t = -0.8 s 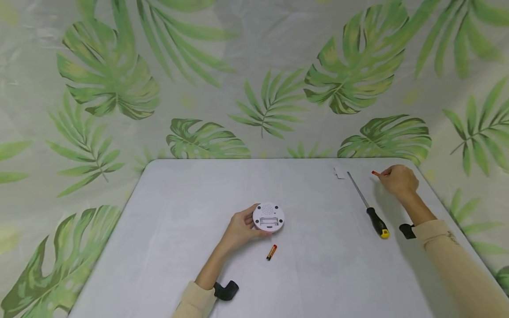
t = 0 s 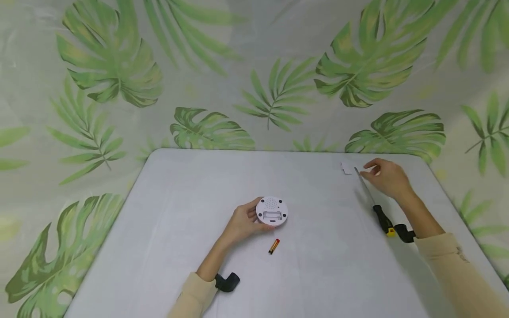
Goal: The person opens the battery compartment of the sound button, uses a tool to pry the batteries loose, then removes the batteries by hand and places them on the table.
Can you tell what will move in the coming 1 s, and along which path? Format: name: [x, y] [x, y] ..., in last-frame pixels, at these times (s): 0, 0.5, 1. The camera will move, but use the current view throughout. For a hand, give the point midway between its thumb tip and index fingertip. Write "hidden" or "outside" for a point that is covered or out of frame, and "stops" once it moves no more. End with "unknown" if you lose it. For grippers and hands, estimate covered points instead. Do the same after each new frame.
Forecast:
right hand: [361, 175] [277, 247] unknown

